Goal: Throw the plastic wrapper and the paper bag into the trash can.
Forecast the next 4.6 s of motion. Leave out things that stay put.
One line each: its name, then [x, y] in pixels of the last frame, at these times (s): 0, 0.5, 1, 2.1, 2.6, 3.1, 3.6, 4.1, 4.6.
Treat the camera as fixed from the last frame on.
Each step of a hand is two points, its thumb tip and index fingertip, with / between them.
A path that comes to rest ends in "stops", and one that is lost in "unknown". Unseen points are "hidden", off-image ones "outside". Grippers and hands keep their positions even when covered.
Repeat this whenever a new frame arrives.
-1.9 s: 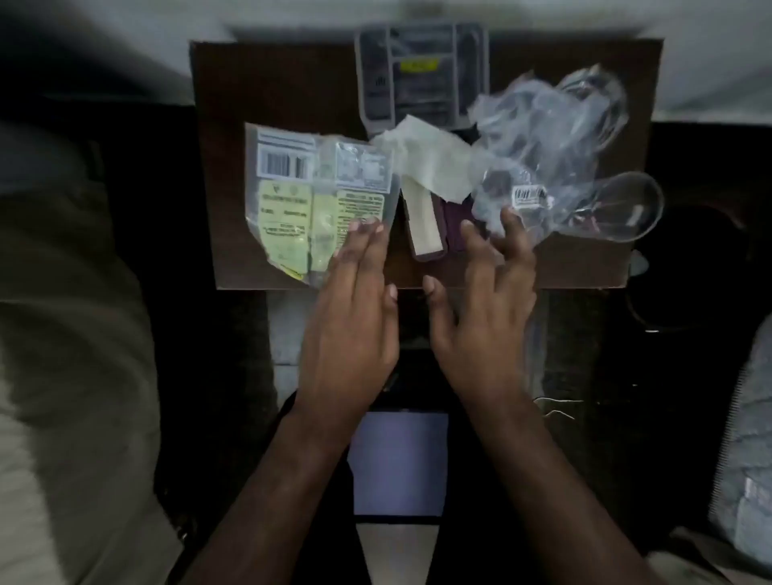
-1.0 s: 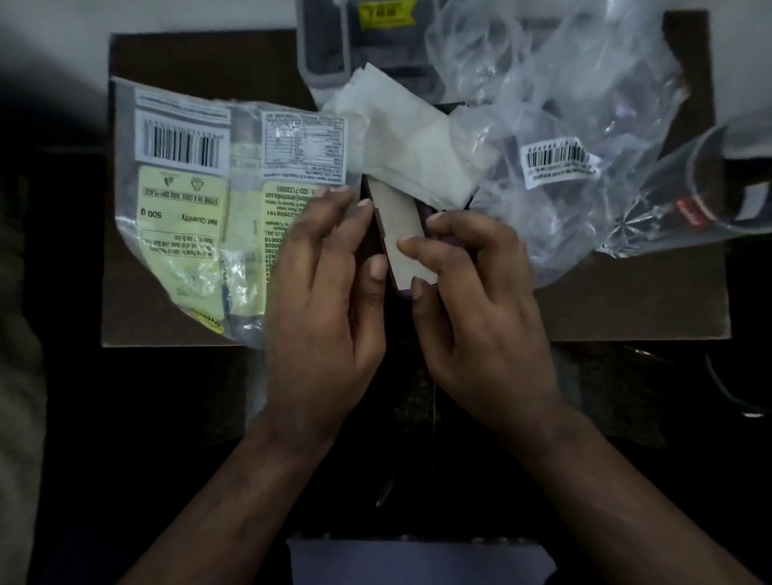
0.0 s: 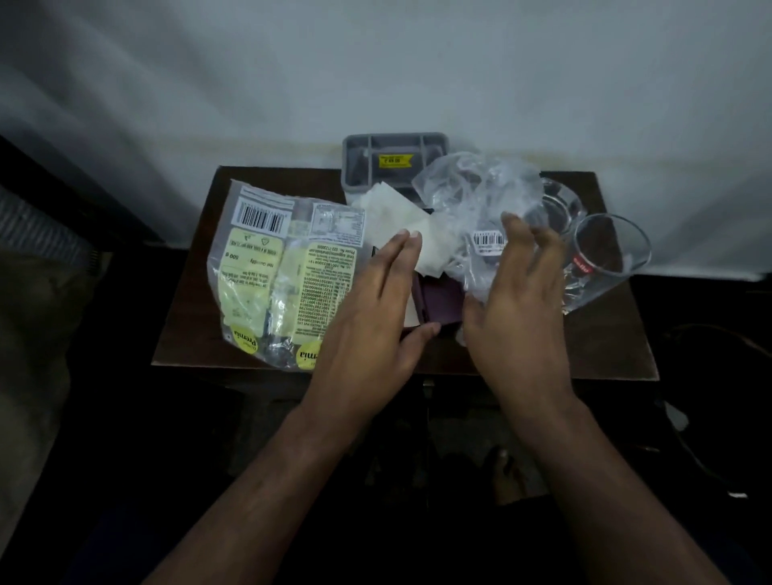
clear plastic bag: [482, 217] [437, 247] [208, 257] [346, 291] [543, 333] [709, 367] [734, 382] [723, 376] [731, 377]
yellow-labelled plastic wrapper: [285, 273] [285, 273] [285, 273] [459, 299] [757, 358] outside outside outside outside
left hand: [436, 323]/[412, 234] [476, 320]/[430, 195] [222, 259]/[189, 233] [357, 276]/[396, 229] [607, 356]/[597, 349] outside outside/[753, 332] outside/[760, 331] outside
right hand: [474, 296]/[503, 219] [454, 343]/[449, 324] [361, 262]/[353, 269] [469, 269]/[457, 230] [714, 327]/[681, 307] outside outside outside outside

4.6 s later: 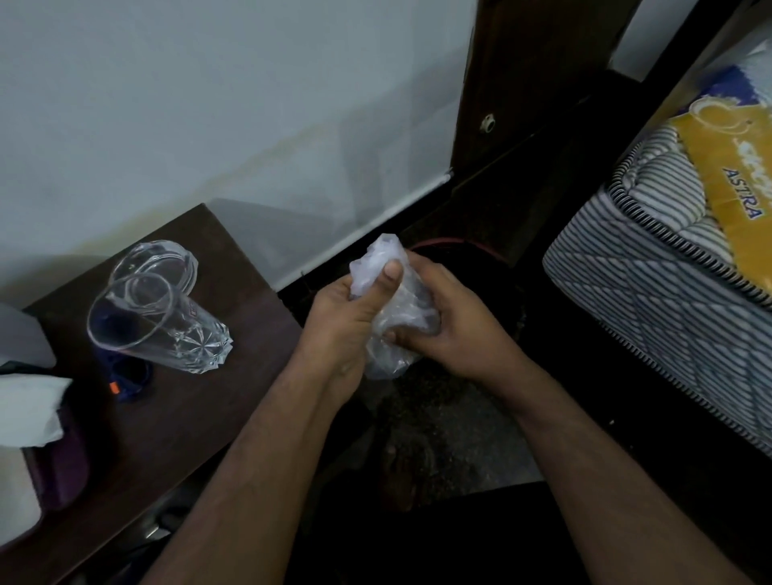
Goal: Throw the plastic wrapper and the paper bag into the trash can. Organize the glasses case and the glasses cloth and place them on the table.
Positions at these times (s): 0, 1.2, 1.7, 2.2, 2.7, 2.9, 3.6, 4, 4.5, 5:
clear plastic bag: [393, 304] [469, 267] [450, 321] stops
purple glasses case: [36, 473] [36, 473] [36, 473] [36, 473] [36, 473] [36, 473] [36, 473] [54, 467] [35, 480] [48, 441]
wide white paper tissue: [30, 410] [30, 410] [30, 410] [30, 410] [30, 410] [30, 410] [30, 410] [30, 410] outside outside
left hand: [397, 268]/[402, 277] [416, 307]/[401, 266] [411, 305]/[394, 266] [374, 318]/[358, 275] [218, 422]/[191, 375] [148, 483]/[115, 439] outside outside outside [10, 526]/[53, 510]
right hand: [384, 330]/[392, 251] [473, 284]/[493, 255] [445, 308]/[446, 280] [389, 295]/[389, 263] [236, 382]/[229, 337] [136, 441]/[114, 386] outside [26, 488]/[42, 437] outside outside

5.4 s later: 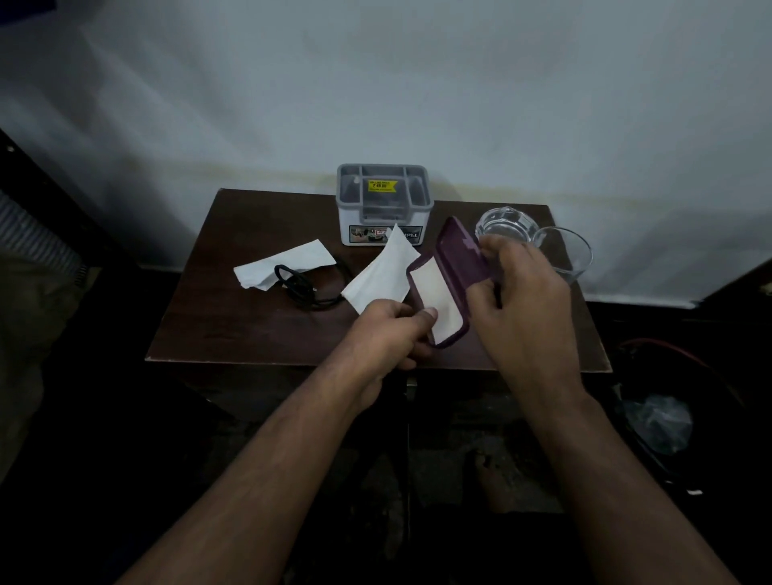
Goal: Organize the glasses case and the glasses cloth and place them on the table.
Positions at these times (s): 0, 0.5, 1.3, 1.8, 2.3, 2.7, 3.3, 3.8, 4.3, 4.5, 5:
purple glasses case: [450, 285] [381, 257] [367, 257] [355, 237] [382, 229] [383, 227] [371, 253] [403, 267] [399, 260] [407, 262] [444, 316]
blue glasses: [465, 258] [465, 258] [460, 277] [391, 221] [352, 236] [352, 235] hidden hidden hidden hidden hidden
left hand: [434, 307]/[434, 322] [353, 274]/[354, 256] [339, 267]/[337, 252] [333, 234]/[351, 232] [342, 248]/[363, 239] [349, 253]/[368, 241] [346, 229]/[388, 242] [413, 256]/[415, 253] [407, 259]/[418, 259] [417, 266]/[419, 254] [444, 330]/[422, 295]
right hand: [491, 281]/[484, 240] [451, 292]/[456, 281] [435, 306]/[440, 310] [382, 265]/[402, 223] [367, 280]/[365, 234] [367, 278]/[368, 246] [398, 248]/[380, 240] [422, 257]/[418, 232] [411, 268]/[419, 237] [397, 313]/[424, 249] [476, 335]/[447, 288]

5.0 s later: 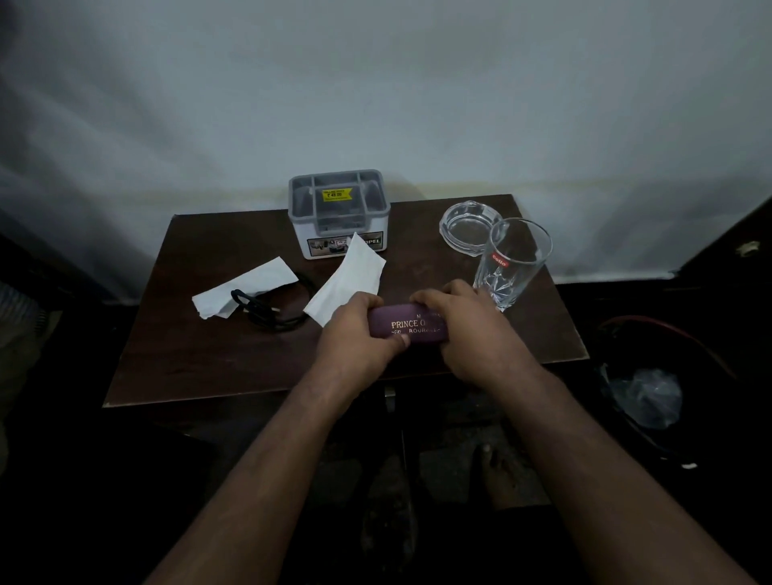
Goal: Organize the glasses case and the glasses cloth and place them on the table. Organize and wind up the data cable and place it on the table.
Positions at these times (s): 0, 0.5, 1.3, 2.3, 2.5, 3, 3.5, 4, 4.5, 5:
purple glasses case: [408, 323] [387, 316] [370, 345] stops
black data cable: [270, 308] [270, 308] [284, 305] [291, 285] [276, 286] [285, 280] [330, 283] [320, 287] [334, 288] [369, 291]
left hand: [410, 337]/[386, 303] [406, 308]/[384, 295] [234, 291]/[217, 286] [224, 249]/[247, 284] [188, 236]/[206, 256] [194, 252]/[200, 242] [274, 274]/[266, 267] [276, 238]/[226, 228] [226, 234]/[262, 288] [311, 271]/[312, 259]
right hand: [445, 338]/[411, 293] [415, 324]/[406, 290] [258, 334]/[253, 311] [269, 242]/[257, 267] [251, 263]/[251, 268] [280, 303]/[283, 333] [349, 295]/[328, 320] [371, 339]/[336, 296] [408, 265]/[393, 281] [451, 249]/[377, 309]

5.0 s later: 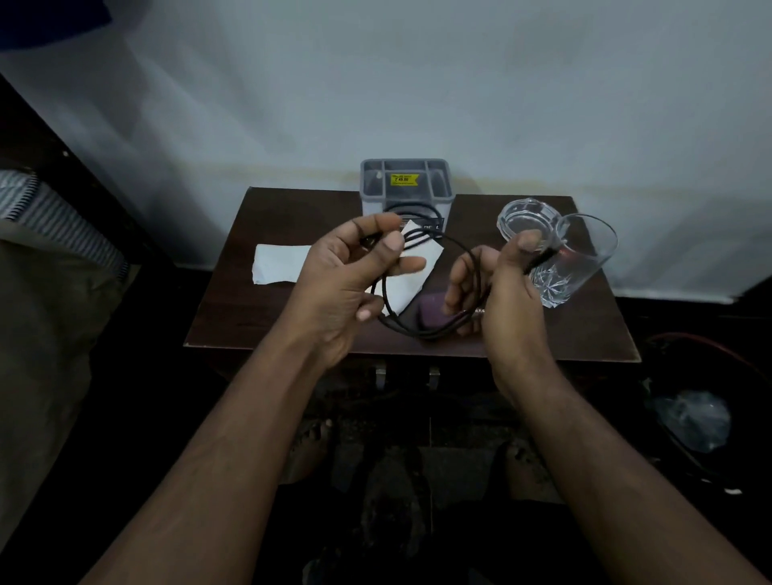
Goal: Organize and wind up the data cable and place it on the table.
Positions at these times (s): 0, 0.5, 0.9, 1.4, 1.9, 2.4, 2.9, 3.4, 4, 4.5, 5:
black data cable: [425, 273] [409, 252] [414, 232] [431, 255] [440, 267] [430, 307] [438, 306] [423, 292] [382, 382] [388, 435] [368, 405]
left hand: [396, 236]/[396, 227] [358, 209]/[377, 208] [357, 206]/[392, 201] [420, 256]/[427, 232] [394, 223]/[406, 237] [405, 222]/[427, 295] [428, 251]/[416, 285] [376, 225]/[388, 277] [276, 321]/[376, 380] [323, 423]/[315, 424] [311, 367]/[320, 367]
right hand: [531, 227]/[449, 280] [471, 239]/[427, 288] [479, 240]/[440, 268] [464, 255]/[442, 246] [469, 250]/[453, 249] [422, 300]/[415, 297] [465, 262]/[459, 268] [467, 243]/[454, 282] [471, 359]/[447, 325] [487, 411]/[457, 421] [394, 446]/[420, 424]

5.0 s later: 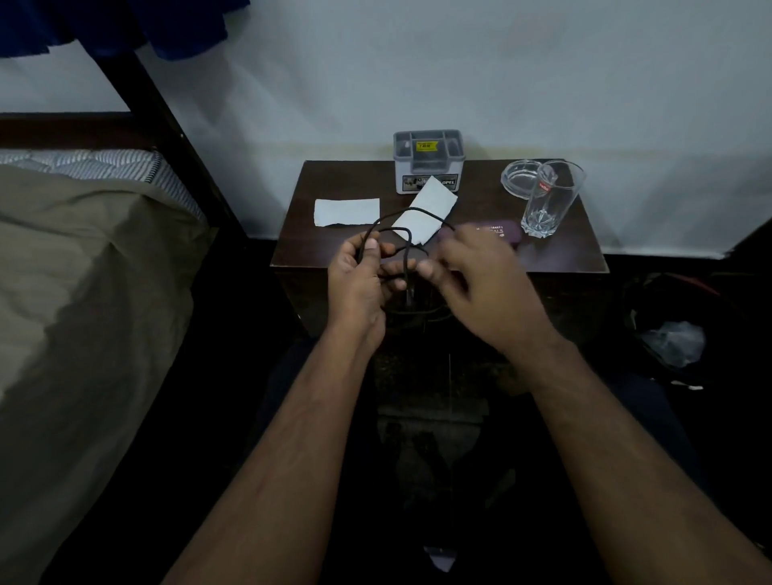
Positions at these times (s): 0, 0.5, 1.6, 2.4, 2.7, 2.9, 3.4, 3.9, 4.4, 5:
black data cable: [408, 256] [407, 248] [441, 244] [432, 237] [417, 230] [409, 235] [402, 198] [429, 228] [431, 219] [397, 224]
left hand: [372, 241]/[378, 238] [356, 215]/[398, 243] [430, 221]/[426, 228] [403, 208]/[404, 229] [414, 207]/[412, 231] [403, 197]/[417, 193] [408, 209]/[407, 172] [429, 211]/[426, 255] [410, 195]/[428, 225] [414, 217]/[403, 243]
right hand: [424, 262]/[438, 266] [435, 254]/[433, 275] [455, 222]/[434, 250] [436, 242]/[439, 237] [439, 227]/[426, 218] [438, 238]/[438, 255] [402, 282]/[399, 286] [436, 224]/[440, 233] [450, 221]/[445, 235] [413, 254]/[423, 259]

